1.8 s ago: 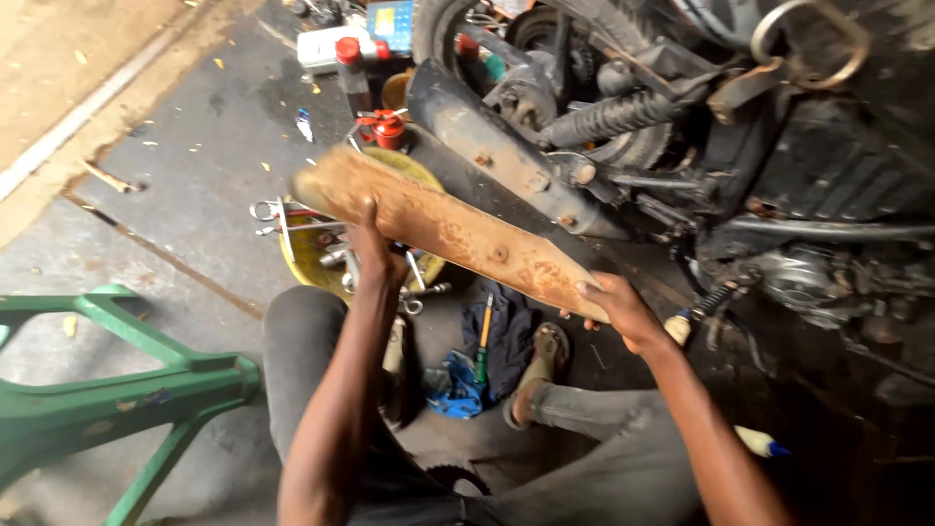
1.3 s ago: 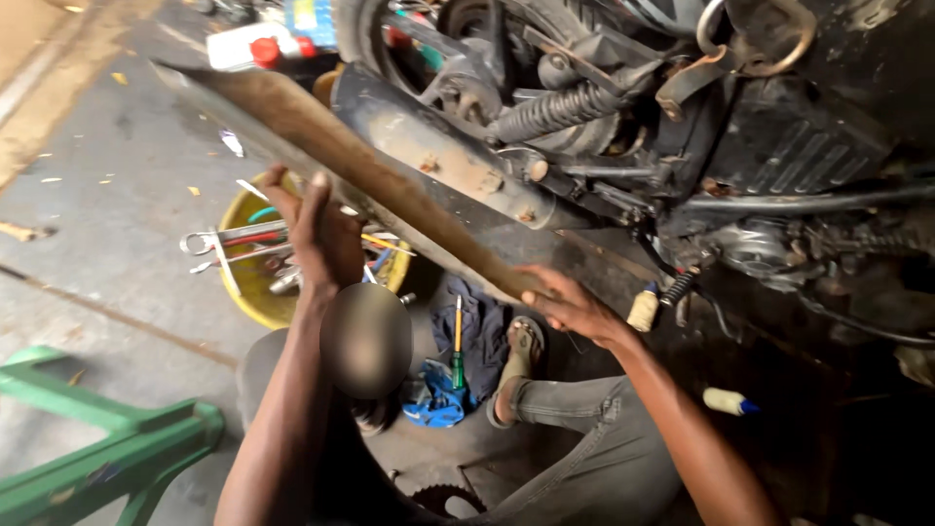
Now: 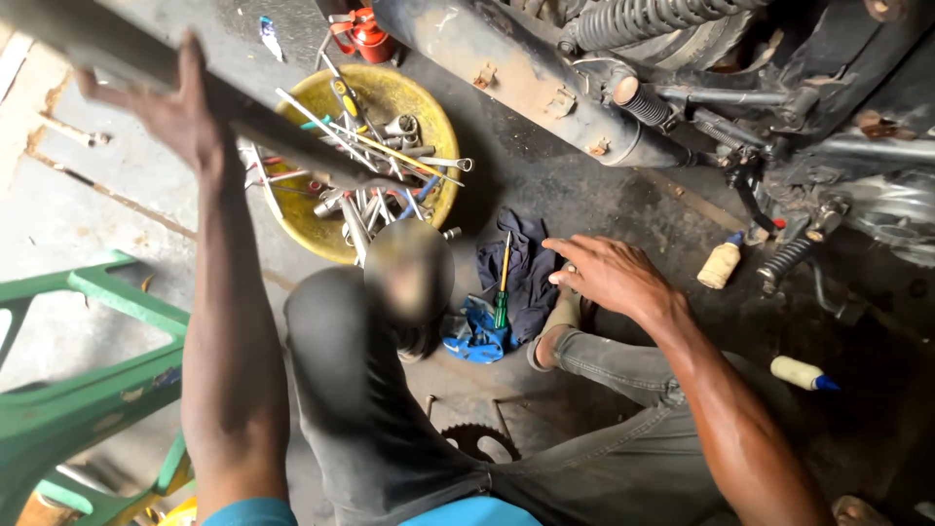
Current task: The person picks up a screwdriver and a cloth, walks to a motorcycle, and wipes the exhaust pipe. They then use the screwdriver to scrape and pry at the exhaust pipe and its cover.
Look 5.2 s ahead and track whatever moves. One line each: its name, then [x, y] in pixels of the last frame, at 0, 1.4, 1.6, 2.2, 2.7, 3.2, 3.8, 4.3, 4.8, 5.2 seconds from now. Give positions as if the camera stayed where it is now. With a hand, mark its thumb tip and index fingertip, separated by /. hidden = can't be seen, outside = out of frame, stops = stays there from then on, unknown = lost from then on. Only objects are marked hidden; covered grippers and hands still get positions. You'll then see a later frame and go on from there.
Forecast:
chrome exhaust heat shield: [183, 88] [320, 200] [323, 183] stops
long yellow screwdriver: [394, 153] [446, 167] [489, 172] [627, 174] [648, 171] [652, 164] [647, 142] [632, 127] [625, 118] [627, 114]
left hand: [201, 43]/[66, 52] [280, 157]/[226, 182] [376, 104]/[350, 82] [556, 91]/[539, 83] [594, 132]/[604, 137] [595, 128]/[601, 135] [587, 119]/[596, 125] [592, 128]/[588, 131] [570, 186]/[555, 128] [545, 174]/[540, 93]
right hand: [553, 277]/[550, 238] [491, 216]/[487, 203] [522, 218]/[517, 210] [634, 196]/[627, 201] [642, 204]/[636, 207] [648, 199]/[650, 199] [654, 177]/[656, 175] [633, 157]/[636, 152] [648, 141]/[645, 136] [646, 139]/[647, 139]

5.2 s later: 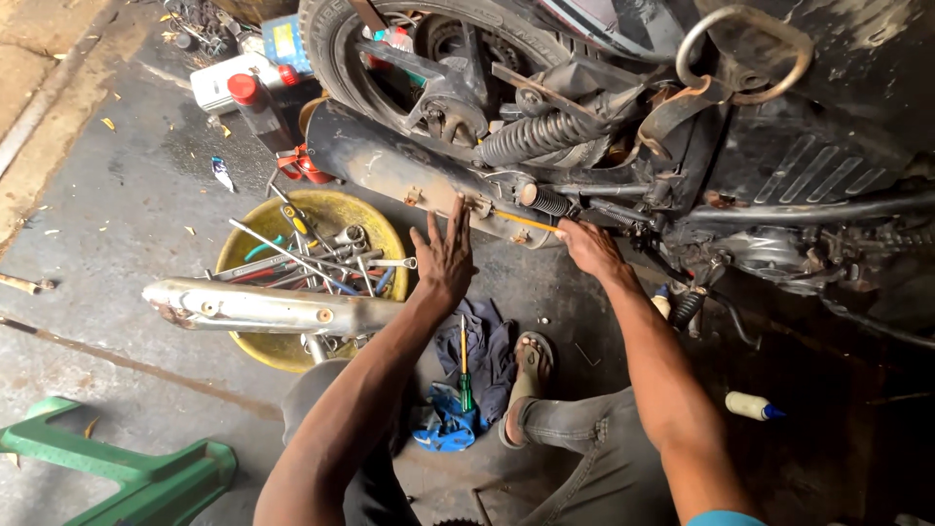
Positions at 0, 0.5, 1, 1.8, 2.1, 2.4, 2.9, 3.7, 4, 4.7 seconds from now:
long yellow screwdriver: [532, 222] [527, 220] [543, 234] [468, 290] [398, 280] [375, 251] [364, 219] [368, 189] stops
left hand: [480, 271]/[463, 207] [455, 242]/[455, 202] [459, 260]/[452, 205] [485, 273]/[469, 264] [415, 270]/[404, 259] [378, 262]/[363, 254] [331, 217]/[310, 206] [310, 182]/[293, 173] [301, 185]/[288, 183] [295, 183]/[288, 182]
right hand: [561, 230]/[562, 229] [552, 230]/[560, 235] [571, 245]/[573, 241] [447, 328]/[448, 326] [372, 305]/[371, 303] [338, 277]/[340, 271] [347, 217]/[343, 219] [340, 178]/[339, 183] stops

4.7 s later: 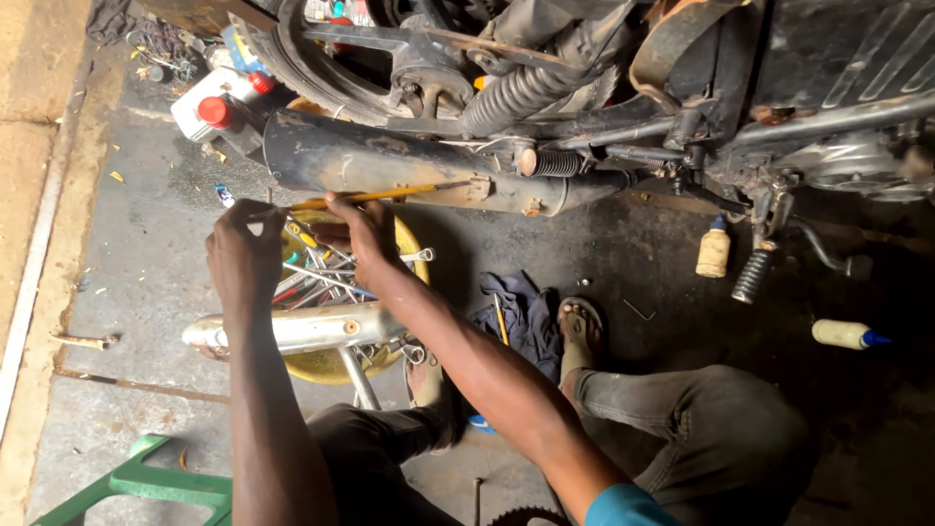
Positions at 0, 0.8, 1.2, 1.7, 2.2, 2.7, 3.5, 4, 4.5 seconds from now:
long yellow screwdriver: [365, 196] [364, 182] [358, 181] [356, 179] [363, 178] [363, 181] [370, 183] stops
left hand: [282, 208]/[275, 209] [276, 178]/[271, 170] [274, 177]/[267, 177] [274, 170]/[270, 169] [277, 169]/[275, 170] [281, 174]/[277, 175] [294, 175]/[297, 174] stops
right hand: [330, 195]/[333, 199] [336, 178]/[330, 183] [334, 176]/[329, 178] [335, 177]/[332, 181] [338, 176]/[335, 180] [338, 178]/[340, 180] [347, 181]/[348, 183] stops

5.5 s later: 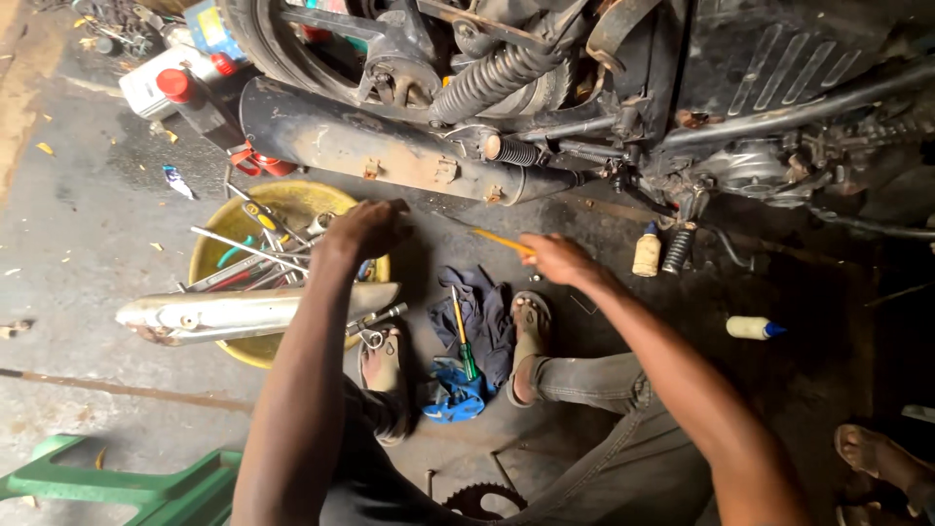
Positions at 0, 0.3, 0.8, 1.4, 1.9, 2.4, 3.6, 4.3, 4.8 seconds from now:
long yellow screwdriver: [507, 243] [530, 215] [519, 197] [511, 193] [512, 193] [516, 189] [369, 195] [348, 147] [331, 143]
left hand: [410, 230]/[403, 209] [427, 234]/[416, 215] [413, 236]/[404, 221] [469, 251]/[455, 214] [498, 247]/[481, 192] [474, 251]/[463, 225] [331, 134]/[330, 121] [296, 129]/[300, 112] [263, 120]/[260, 124]
right hand: [528, 257]/[521, 253] [556, 231]/[549, 233] [544, 209]/[536, 207] [526, 199]/[525, 203] [519, 192]/[527, 196] [535, 194]/[539, 197] [379, 183]/[363, 188] [364, 148]/[357, 147] [347, 141]/[342, 149]

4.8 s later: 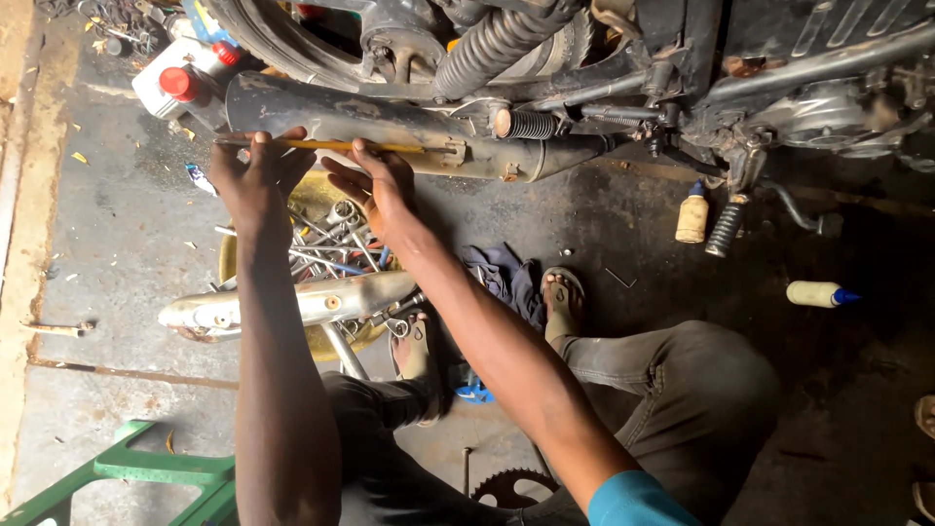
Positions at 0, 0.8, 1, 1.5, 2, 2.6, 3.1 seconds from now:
long yellow screwdriver: [337, 145] [350, 149] [355, 145] [346, 150] [353, 155] [360, 156] [346, 144]
left hand: [260, 131]/[258, 135] [274, 133]/[278, 135] [278, 127]/[281, 127] [265, 116]/[281, 126] [271, 118]/[286, 127] [279, 117]/[286, 129] [271, 131]/[265, 128]
right hand: [356, 140]/[352, 147] [376, 207]/[375, 211] [448, 331]/[450, 325] [467, 389]/[449, 362] [409, 260]/[402, 248] [333, 150]/[329, 141] [388, 159]/[363, 139]

